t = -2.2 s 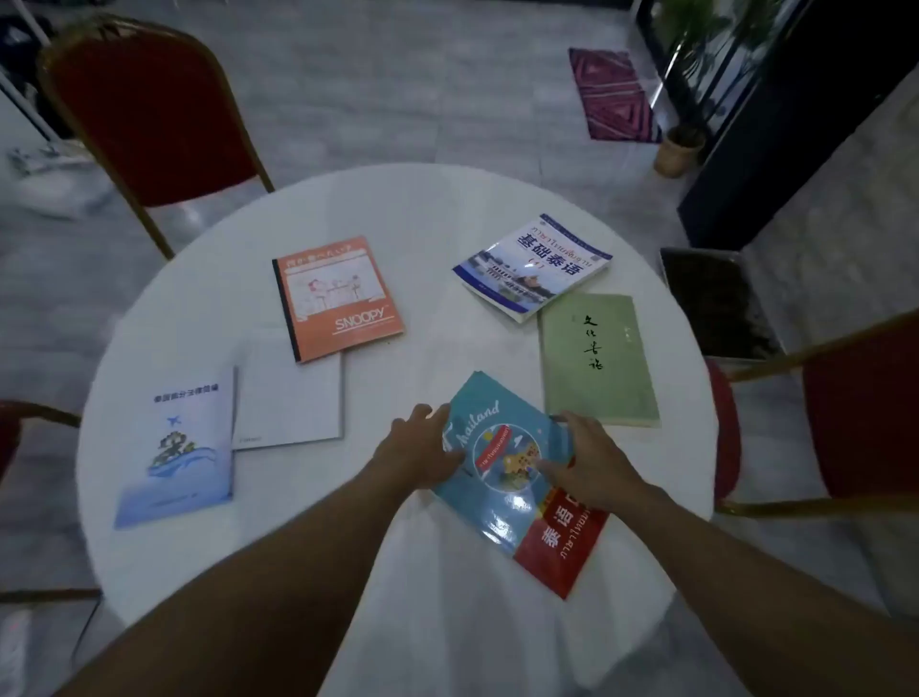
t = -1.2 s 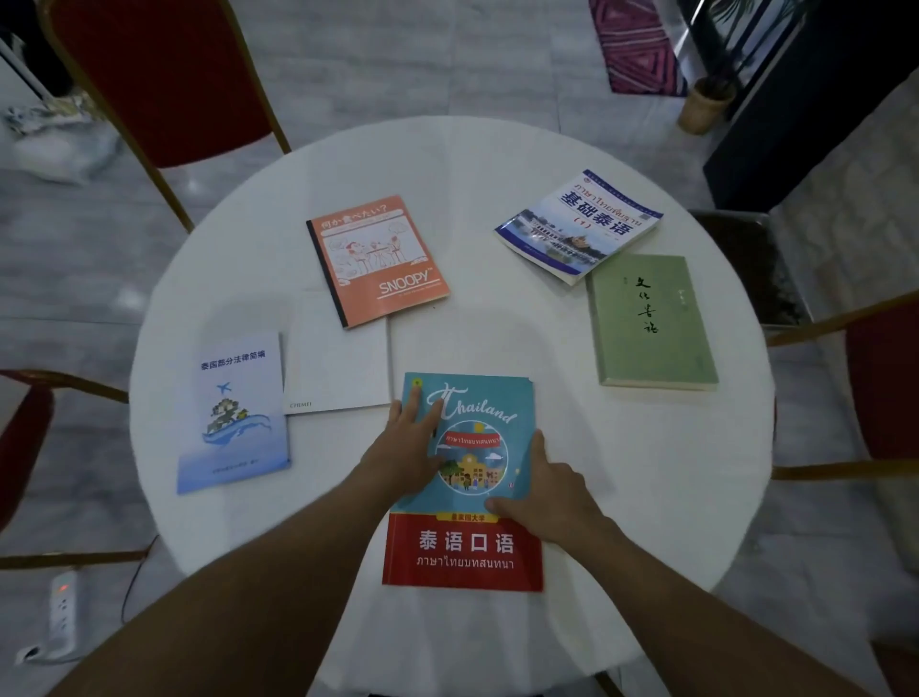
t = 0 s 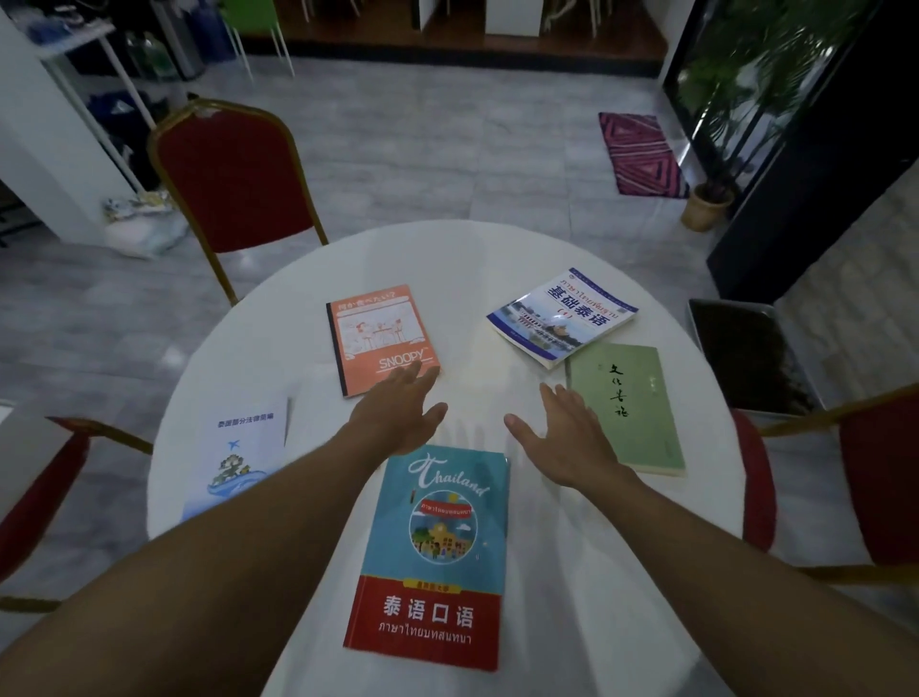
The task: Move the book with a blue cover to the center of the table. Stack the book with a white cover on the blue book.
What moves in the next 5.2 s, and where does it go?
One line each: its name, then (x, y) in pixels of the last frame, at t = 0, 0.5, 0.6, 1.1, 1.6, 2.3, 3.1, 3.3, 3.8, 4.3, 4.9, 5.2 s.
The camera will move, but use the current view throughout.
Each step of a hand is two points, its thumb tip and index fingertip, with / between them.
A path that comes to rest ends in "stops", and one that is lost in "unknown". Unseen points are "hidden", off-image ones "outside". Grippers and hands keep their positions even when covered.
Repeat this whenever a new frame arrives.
white and navy Thai textbook: (561, 316) (561, 316) (561, 316) (563, 313) (555, 316) (504, 351) (445, 521) (438, 539) (434, 546) stops
left hand: (448, 403)/(435, 364) (486, 349)/(477, 318) (492, 342)/(483, 312) (515, 325)/(508, 309) (516, 334)/(497, 312) (469, 375)/(459, 359) (418, 538)/(404, 483) (407, 548)/(393, 506) (404, 561)/(389, 509) (396, 555)/(385, 505) (379, 400)/(361, 376) (358, 376)/(350, 364)
right hand: (509, 413)/(545, 382) (540, 370)/(570, 360) (544, 361)/(570, 358) (551, 335)/(586, 331) (552, 353)/(588, 314) (523, 397)/(542, 354) (464, 528)/(493, 466) (464, 543)/(493, 490) (458, 549)/(511, 509) (462, 547)/(499, 518) (446, 409)/(490, 384) (423, 382)/(460, 362)

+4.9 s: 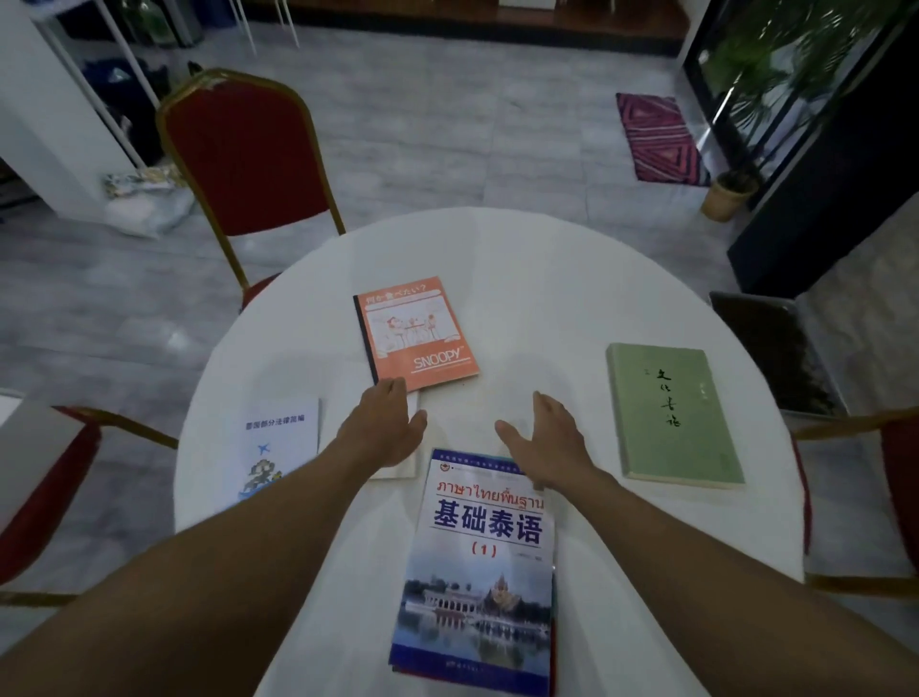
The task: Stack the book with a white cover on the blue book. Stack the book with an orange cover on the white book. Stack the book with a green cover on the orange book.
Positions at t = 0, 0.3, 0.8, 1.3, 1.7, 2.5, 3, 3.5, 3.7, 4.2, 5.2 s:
orange Snoopy notebook: (415, 333) (415, 333) (409, 335) (425, 341) (472, 396) (487, 547) (486, 562) (551, 581) (580, 588) (591, 569) (591, 569)
green book with calligraphy: (672, 411) (672, 411) (672, 411) (672, 411) (672, 411) (672, 411) (672, 411) (672, 411) (672, 411) (672, 411) (598, 398)
left hand: (426, 408)/(404, 380) (399, 380)/(388, 365) (388, 368)/(372, 348) (391, 357)/(382, 332) (429, 394)/(418, 369) (446, 564)/(428, 523) (442, 564)/(430, 516) (511, 585)/(491, 529) (539, 588)/(522, 536) (609, 462)/(581, 421) (567, 419)/(551, 397)
right hand: (497, 419)/(539, 390) (468, 387)/(504, 365) (437, 368)/(454, 360) (445, 393)/(466, 370) (491, 425)/(522, 407) (515, 565)/(550, 524) (511, 572)/(553, 526) (588, 592)/(600, 545) (612, 595)/(623, 556) (688, 481)/(720, 471) (624, 443)/(629, 430)

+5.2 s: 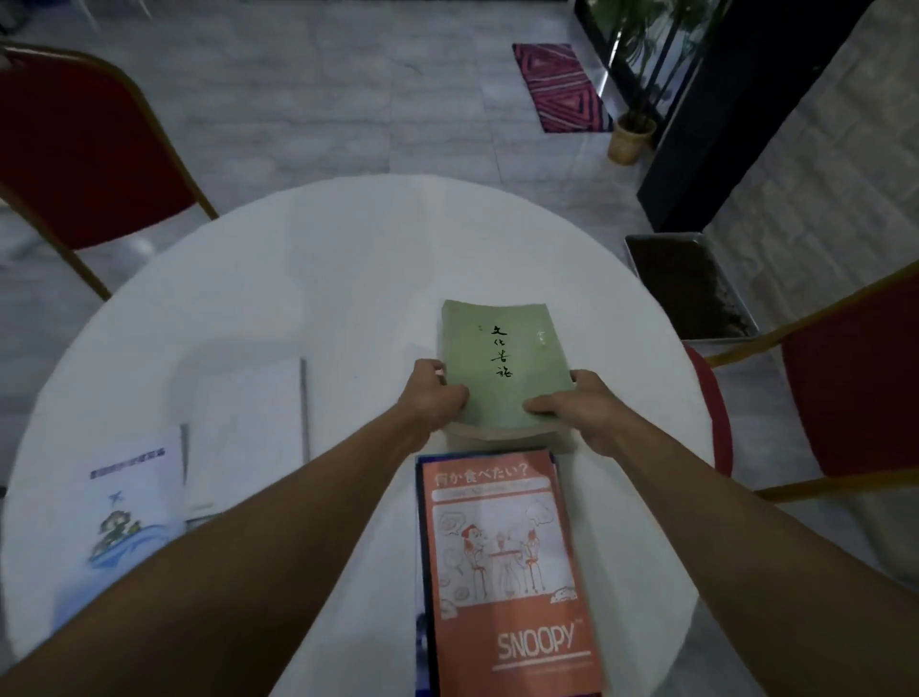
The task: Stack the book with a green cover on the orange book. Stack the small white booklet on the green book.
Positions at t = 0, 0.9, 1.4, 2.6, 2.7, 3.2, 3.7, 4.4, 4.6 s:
green book with calligraphy: (503, 365) (360, 549) (366, 569) (369, 633) stops
small white booklet: (247, 431) (247, 431) (247, 431) (243, 417) (246, 412) (247, 390) (305, 511) (312, 586) (288, 557)
left hand: (462, 396)/(446, 374) (270, 630)/(266, 552) (262, 654)/(253, 586) (228, 455)/(198, 447) (230, 449)/(200, 441) (220, 417)/(201, 405) (267, 532)/(251, 504) (273, 621)/(253, 560) (247, 593)/(221, 524)
right hand: (525, 410)/(531, 394) (338, 650)/(396, 574) (330, 681)/(386, 616) (274, 456)/(311, 429) (282, 446)/(312, 421) (282, 410)/(301, 373) (336, 525)/(371, 508) (337, 622)/(406, 539) (325, 602)/(375, 519)

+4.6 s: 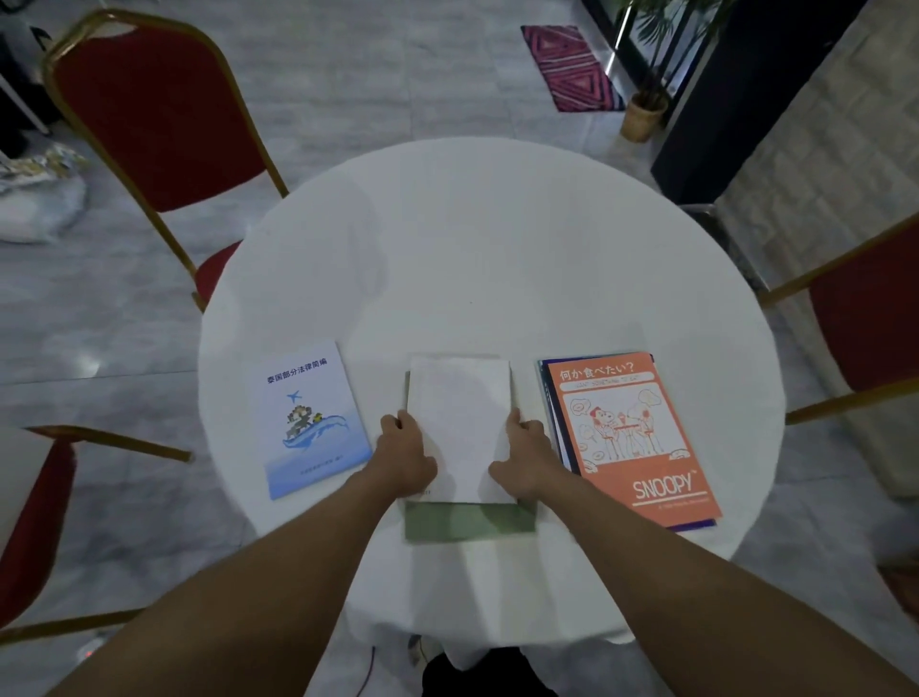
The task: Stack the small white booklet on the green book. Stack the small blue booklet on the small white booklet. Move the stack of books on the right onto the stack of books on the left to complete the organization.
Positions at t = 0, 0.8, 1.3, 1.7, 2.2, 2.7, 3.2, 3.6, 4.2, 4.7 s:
orange Snoopy notebook: (629, 437) (629, 437) (629, 437) (629, 437) (629, 437) (629, 437) (629, 437) (629, 437) (629, 437) (613, 446)
small light blue booklet: (310, 417) (310, 417) (314, 417) (306, 418) (357, 387) (456, 436) (455, 436) (426, 429) stops
left hand: (432, 455)/(396, 409) (365, 450)/(359, 439) (280, 460)/(259, 454) (260, 455)/(260, 437) (309, 425)/(300, 399) (421, 465)/(403, 437) (420, 468)/(396, 420) (392, 457)/(364, 410) (497, 419)/(482, 396) (584, 425)/(554, 416)
right hand: (493, 463)/(518, 405) (446, 417)/(461, 374) (345, 435)/(365, 413) (333, 443)/(344, 423) (378, 412)/(386, 364) (486, 451)/(497, 420) (473, 451)/(513, 411) (449, 448)/(479, 413) (559, 417)/(581, 386) (638, 430)/(665, 409)

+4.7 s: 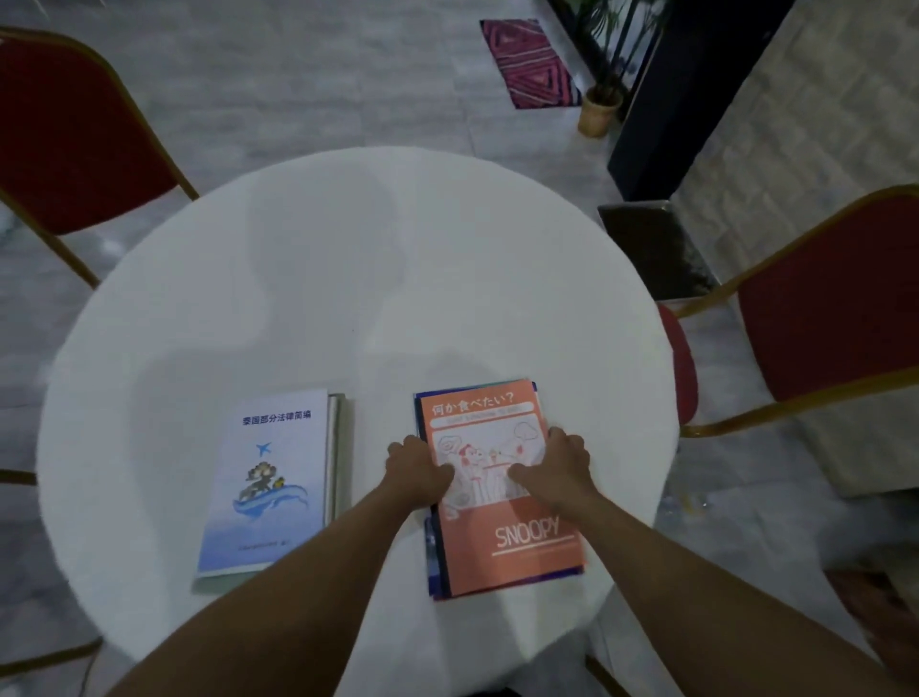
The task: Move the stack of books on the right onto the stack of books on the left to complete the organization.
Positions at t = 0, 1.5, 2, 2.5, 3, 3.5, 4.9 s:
teal and red Thailand book: hidden (464, 303) (469, 307) (474, 317) (477, 309) (462, 340) (445, 375)
white and navy Thai textbook: (437, 560) (468, 315) (473, 321) (479, 331) (481, 323) (411, 506) (388, 544)
orange Snoopy notebook: (498, 481) (478, 377) (480, 377) (482, 382) (481, 378) (478, 437) (458, 470)
left hand: (450, 467)/(427, 455) (419, 382)/(403, 344) (420, 382)/(407, 342) (421, 387)/(406, 345) (418, 386)/(407, 346) (428, 428)/(410, 417) (244, 483)/(211, 471)
right hand: (509, 469)/(547, 441) (500, 381)/(516, 342) (501, 381)/(518, 344) (501, 380)/(523, 351) (503, 379)/(529, 349) (509, 436)/(512, 417) (306, 472)/(358, 448)

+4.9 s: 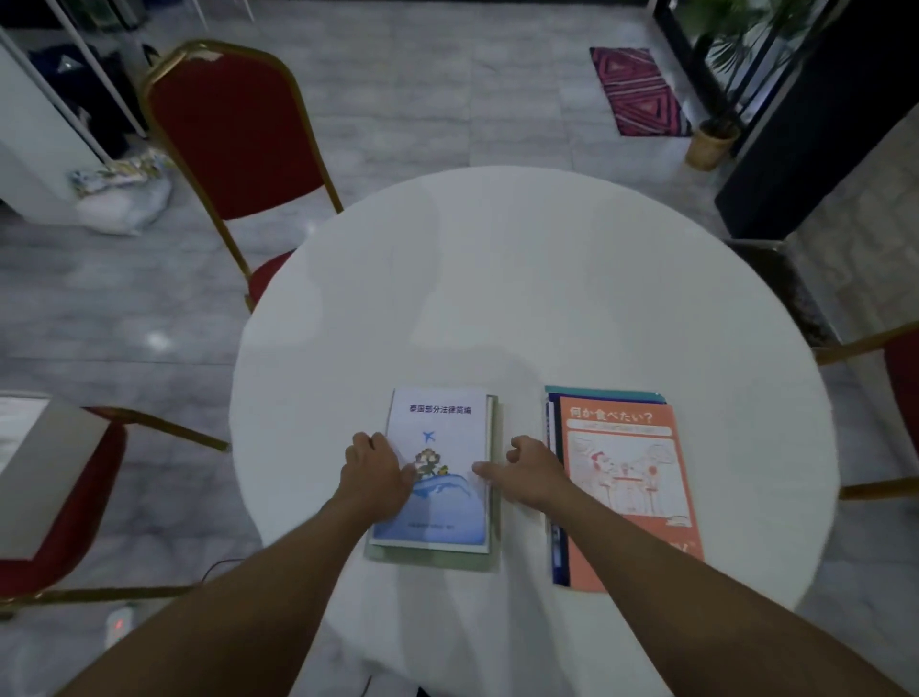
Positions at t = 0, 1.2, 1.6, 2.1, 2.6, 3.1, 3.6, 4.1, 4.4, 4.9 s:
green book with calligraphy: (431, 558) (454, 342) (457, 356) (456, 349) (459, 332) (450, 367) (449, 382) stops
small light blue booklet: (435, 466) (445, 410) (449, 409) (448, 401) (449, 398) (442, 447) (437, 461) stops
left hand: (411, 463)/(379, 447) (427, 401)/(407, 346) (421, 410)/(413, 354) (424, 403)/(413, 348) (425, 397)/(413, 345) (415, 443)/(399, 429) (414, 456)/(392, 440) (430, 436)/(413, 391) (517, 433)/(497, 404) (592, 471)/(575, 457)
right hand: (472, 463)/(507, 449) (461, 419)/(495, 365) (467, 413)/(496, 363) (469, 408)/(491, 358) (477, 408)/(500, 371) (463, 443)/(491, 434) (457, 458)/(489, 447) (482, 436)/(524, 419) (571, 435)/(604, 412) (647, 486)/(685, 475)

